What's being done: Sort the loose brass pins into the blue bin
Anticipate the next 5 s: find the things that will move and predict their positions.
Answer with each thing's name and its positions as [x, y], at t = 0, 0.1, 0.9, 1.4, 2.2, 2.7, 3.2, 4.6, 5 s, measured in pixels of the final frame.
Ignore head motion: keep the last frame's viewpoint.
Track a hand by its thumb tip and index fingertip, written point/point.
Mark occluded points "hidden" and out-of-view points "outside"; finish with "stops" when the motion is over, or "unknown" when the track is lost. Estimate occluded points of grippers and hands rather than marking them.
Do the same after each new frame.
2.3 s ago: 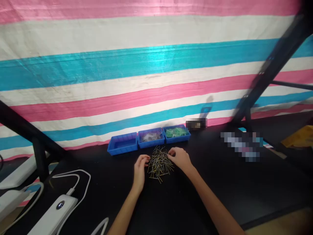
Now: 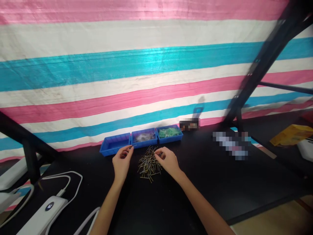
left hand: [133, 148]/[131, 145] [131, 145]/[129, 142] [150, 161]/[151, 162] [146, 158]/[147, 158] [148, 159]/[147, 162] [147, 159]/[148, 158] [151, 161]/[152, 164] [147, 159]/[148, 158] [152, 162]/[152, 161]
right hand: [157, 155]/[155, 155] [158, 154]/[157, 154] [160, 154]/[163, 155] [158, 158]/[159, 153] [160, 152]/[160, 155] [158, 158]/[160, 152] [158, 154]/[159, 152] [150, 163]/[149, 162] [151, 157]/[151, 158]

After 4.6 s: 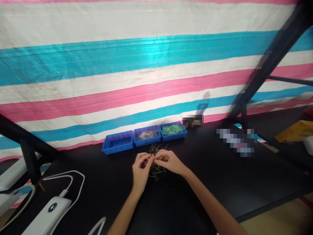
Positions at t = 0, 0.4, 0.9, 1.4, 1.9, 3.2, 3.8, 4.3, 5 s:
brass pin: [154, 157] [155, 158] [138, 147] hidden hidden hidden hidden hidden hidden
brass pin: hidden hidden hidden hidden hidden [157, 156] [157, 153] [153, 157] [140, 151]
left hand: [152, 158]/[152, 156] [157, 161]/[157, 160] [140, 150]/[139, 146] [141, 149]/[139, 140] [156, 164]/[154, 167] [154, 163]/[155, 160] [156, 163]/[156, 157] [152, 160]/[152, 158] [141, 154]/[140, 151]
right hand: [155, 161]/[154, 161] [156, 156]/[156, 157] [158, 157]/[158, 158] [162, 155]/[161, 153] [159, 162]/[159, 151] [160, 156]/[159, 155] [158, 153]/[157, 154] [156, 157]/[154, 157] [160, 156]/[159, 151]

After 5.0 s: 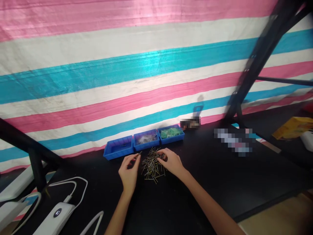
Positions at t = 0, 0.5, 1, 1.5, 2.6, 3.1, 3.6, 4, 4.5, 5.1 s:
brass pin: hidden hidden hidden hidden [152, 162] [152, 162] [150, 164] [147, 158] hidden hidden
left hand: [140, 158]/[139, 155] [130, 148]/[123, 141] [151, 164]/[150, 164] [149, 163]/[149, 164] [153, 165]/[153, 164] [152, 166]/[152, 163] [149, 164]/[149, 163] [146, 160]/[145, 159] [132, 149]/[123, 141] [152, 168]/[153, 160]
right hand: [159, 159]/[157, 154] [162, 160]/[163, 152] [162, 161]/[161, 158] [159, 159]/[158, 159] [153, 162]/[153, 162] [153, 161]/[153, 162] [150, 168]/[150, 168] [154, 161]/[152, 159] [157, 163]/[155, 163] [154, 175]/[152, 156]

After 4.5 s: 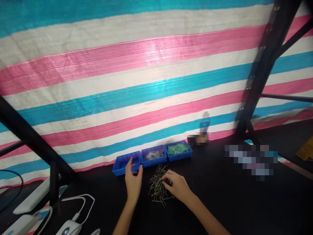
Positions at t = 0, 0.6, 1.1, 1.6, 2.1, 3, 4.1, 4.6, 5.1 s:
brass pin: hidden hidden hidden hidden hidden [160, 178] [156, 178] [139, 167] hidden
left hand: [140, 164]/[132, 157] [160, 187]/[160, 178] [162, 187]/[164, 179] [161, 185]/[164, 182] [159, 183]/[162, 180] [162, 182]/[162, 181] [155, 179]/[155, 178] [141, 169]/[138, 167] [142, 167]/[137, 160]
right hand: [165, 182]/[162, 181] [162, 195]/[160, 174] [164, 186]/[160, 178] [164, 184]/[163, 180] [164, 177]/[163, 177] [161, 176]/[159, 176] [160, 179]/[159, 181] [165, 175]/[162, 175] [165, 176]/[163, 177]

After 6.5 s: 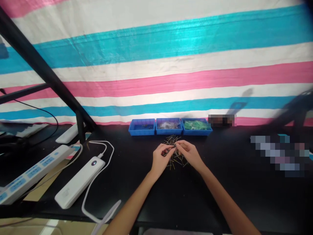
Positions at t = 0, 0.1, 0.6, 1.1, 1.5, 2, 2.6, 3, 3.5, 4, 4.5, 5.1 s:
brass pin: [175, 146] [174, 146] [174, 148] [171, 149] [174, 151] [155, 123] hidden hidden hidden hidden hidden hidden
left hand: [174, 150]/[175, 148] [174, 149]/[175, 147] [175, 151]/[175, 151] [171, 147]/[171, 148] [176, 153]/[176, 153] [156, 126]/[154, 123] [169, 144]/[169, 145] [168, 147]/[168, 148] [170, 147]/[171, 148] [174, 148]/[176, 148] [175, 148]/[177, 147] [173, 146]/[172, 144]
right hand: [176, 146]/[175, 146] [175, 146]/[174, 147] [175, 147]/[170, 146] [173, 152]/[170, 154] [175, 148]/[174, 150] [177, 146]/[176, 148] [177, 148]/[179, 145] [176, 151]/[177, 146] [178, 148]/[177, 148] [177, 145]/[176, 146] [176, 146]/[175, 145] [174, 150]/[172, 145]

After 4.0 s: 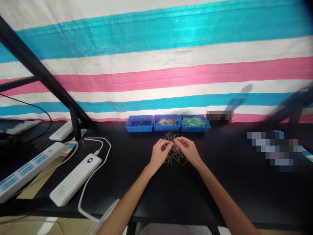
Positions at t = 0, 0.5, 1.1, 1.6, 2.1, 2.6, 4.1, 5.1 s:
brass pin: [174, 142] [173, 142] [171, 142] [172, 143] [170, 141] [164, 136] hidden hidden
left hand: [172, 144]/[173, 145] [173, 145]/[175, 144] [170, 143]/[170, 140] [171, 143]/[170, 141] [170, 142]/[169, 142] [164, 139]/[164, 137] [168, 145]/[169, 144] [174, 147]/[173, 148]
right hand: [175, 142]/[174, 142] [174, 143]/[173, 141] [172, 146]/[169, 142] [171, 148]/[169, 147] [173, 146]/[171, 144] [175, 143]/[174, 141] [174, 149]/[172, 144] [174, 145]/[172, 141]

